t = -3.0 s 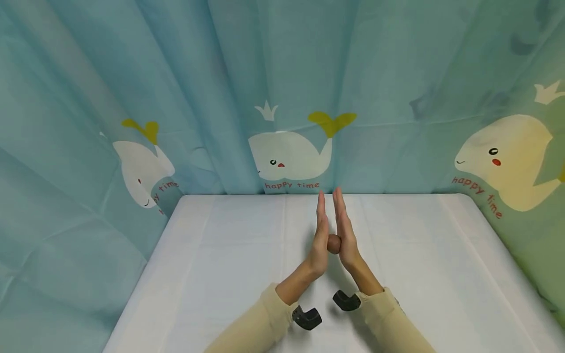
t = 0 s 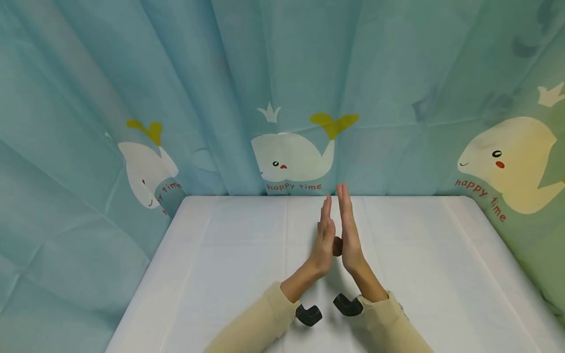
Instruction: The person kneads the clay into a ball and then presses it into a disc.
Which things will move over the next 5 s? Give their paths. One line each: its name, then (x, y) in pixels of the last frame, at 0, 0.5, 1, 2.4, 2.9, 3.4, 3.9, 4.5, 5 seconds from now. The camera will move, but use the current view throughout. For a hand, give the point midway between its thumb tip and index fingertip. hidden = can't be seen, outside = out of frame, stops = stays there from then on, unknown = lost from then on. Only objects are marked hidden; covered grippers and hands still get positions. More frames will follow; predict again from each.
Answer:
left hand: (328, 205) (322, 195) (331, 206) (326, 206) (321, 196) (323, 200) (331, 204) (323, 195) (323, 198)
right hand: (346, 199) (338, 213) (346, 200) (343, 196) (342, 208) (348, 203) (352, 195) (340, 216) (347, 206)

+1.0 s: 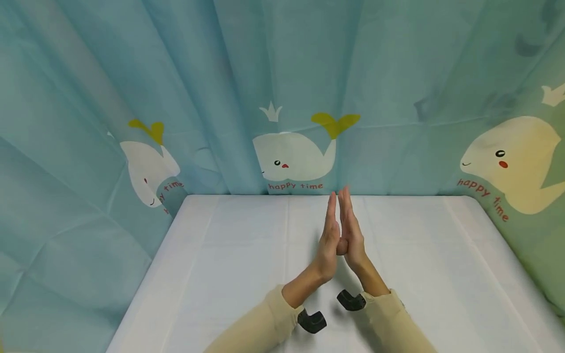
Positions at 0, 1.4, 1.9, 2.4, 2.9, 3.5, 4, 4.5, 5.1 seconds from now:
brown clay ball: (342, 246) (336, 243) (333, 245) (338, 245) (340, 244) (330, 246) (337, 243) stops
left hand: (332, 205) (327, 205) (323, 195) (324, 200) (333, 204) (324, 195) (324, 197) (330, 205) (331, 199)
right hand: (348, 200) (344, 196) (343, 208) (350, 202) (354, 195) (342, 216) (349, 206) (353, 196) (354, 207)

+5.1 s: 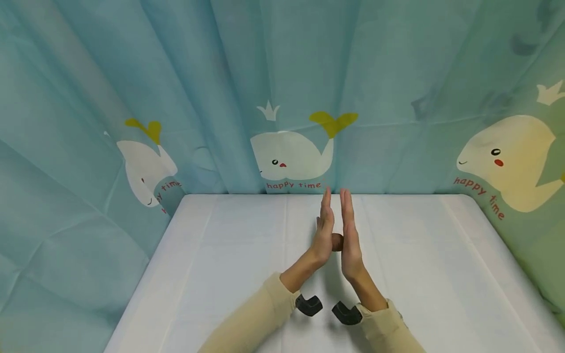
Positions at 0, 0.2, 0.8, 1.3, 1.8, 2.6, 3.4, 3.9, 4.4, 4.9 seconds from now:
left hand: (328, 197) (334, 206) (327, 193) (330, 196) (333, 210) (331, 203) (326, 200) (324, 203) (319, 198) (320, 198)
right hand: (351, 205) (358, 191) (349, 204) (348, 204) (352, 196) (349, 201) (350, 204) (347, 198) (338, 213) (341, 211)

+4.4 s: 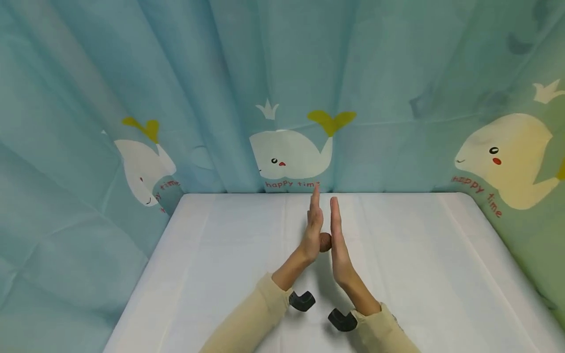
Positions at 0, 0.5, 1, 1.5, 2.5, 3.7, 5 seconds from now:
brown clay ball: (325, 241) (328, 242) (334, 240) (330, 239) (336, 231) hidden hidden
left hand: (319, 196) (319, 196) (323, 202) (318, 197) (310, 201) (288, 207) (278, 205)
right hand: (337, 211) (340, 209) (346, 200) (345, 202) (348, 193) (318, 219) (329, 227)

